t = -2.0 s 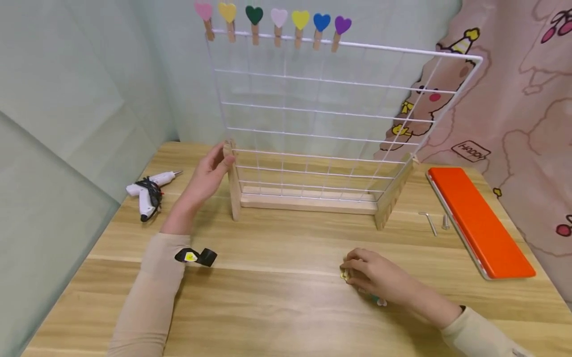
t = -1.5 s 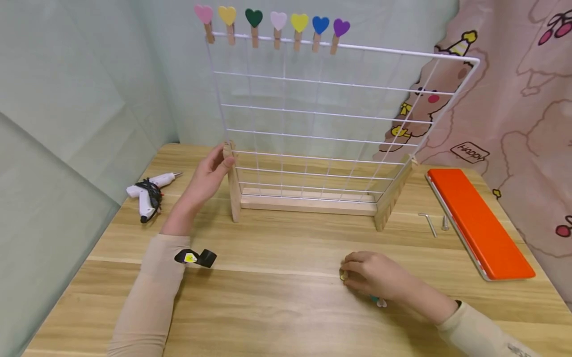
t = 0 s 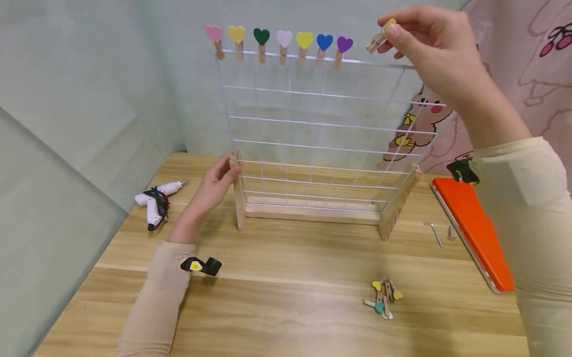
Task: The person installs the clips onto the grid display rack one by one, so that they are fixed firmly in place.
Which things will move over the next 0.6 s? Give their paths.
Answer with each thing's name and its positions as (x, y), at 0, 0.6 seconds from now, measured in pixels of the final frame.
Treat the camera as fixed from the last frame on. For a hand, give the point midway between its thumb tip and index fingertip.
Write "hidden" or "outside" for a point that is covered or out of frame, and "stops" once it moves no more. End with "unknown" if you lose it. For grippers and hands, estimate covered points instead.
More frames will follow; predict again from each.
pale yellow heart clip: (382, 36) (367, 44)
right hand: (378, 29) (361, 33)

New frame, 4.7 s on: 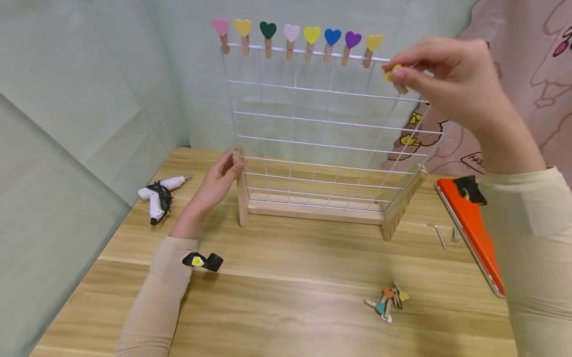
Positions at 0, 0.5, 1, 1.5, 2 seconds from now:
bright yellow heart clip: (395, 79) (399, 43) (392, 50) (390, 53) (393, 49)
right hand: (383, 74) (399, 28) (389, 30) (386, 38) (395, 71)

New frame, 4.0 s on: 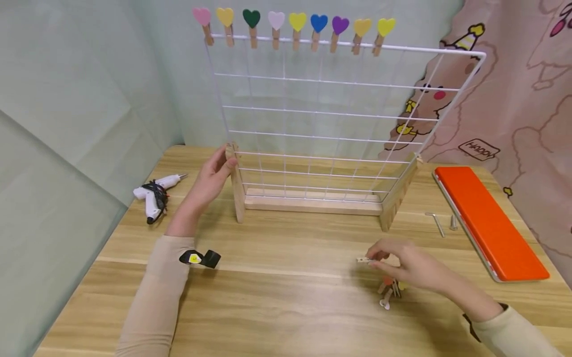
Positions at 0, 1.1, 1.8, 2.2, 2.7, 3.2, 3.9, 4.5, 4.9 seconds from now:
teal heart clip: (367, 261) (429, 25) (407, 31) (401, 40) stops
orange heart clip: (385, 285) (385, 285) (385, 285) (385, 285) (385, 285) (385, 285) (376, 278) (402, 144) (432, 32)
right hand: (360, 264) (425, 14) (408, 10) (398, 24) (388, 142) (366, 268) (375, 277) (408, 144) (436, 17)

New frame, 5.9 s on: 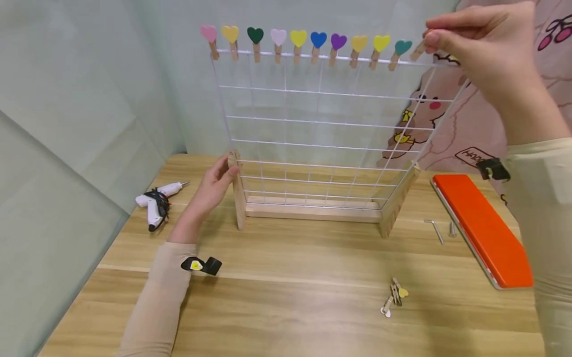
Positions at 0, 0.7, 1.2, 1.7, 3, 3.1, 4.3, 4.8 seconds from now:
orange heart clip: (421, 49) (412, 58) (416, 52) stops
pale yellow heart clip: (401, 291) (401, 291) (401, 291) (401, 291) (400, 275) (398, 270) (462, 41) (435, 54)
right hand: (423, 32) (410, 43) (420, 49) (374, 218) (386, 278) (386, 271) (470, 18) (441, 34)

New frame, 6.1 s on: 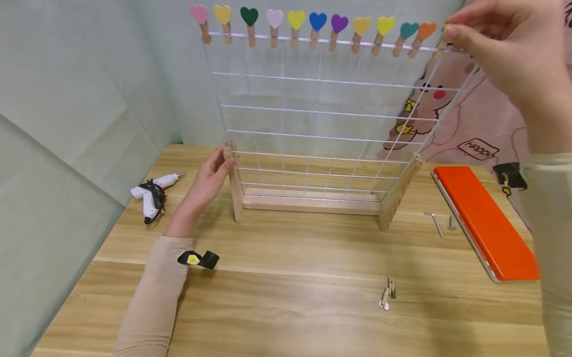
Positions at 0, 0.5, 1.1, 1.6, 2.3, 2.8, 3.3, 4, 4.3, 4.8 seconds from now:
white heart clip: (384, 300) (384, 300) (384, 300) (386, 299) (371, 275) (414, 142) (488, 24) (471, 38) stops

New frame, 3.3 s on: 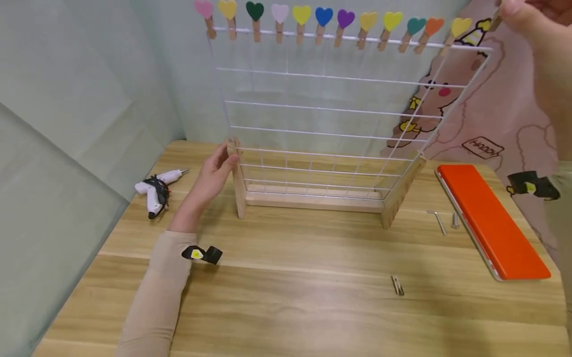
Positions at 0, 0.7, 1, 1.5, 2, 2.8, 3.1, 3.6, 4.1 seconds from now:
white heart clip: (498, 19) (480, 33) stops
dark green heart clip: (398, 286) (398, 286) (398, 286) (398, 286) (398, 286) (398, 286) (398, 286) (394, 289) (410, 204)
right hand: outside (478, 19) (477, 22) (472, 26) unknown

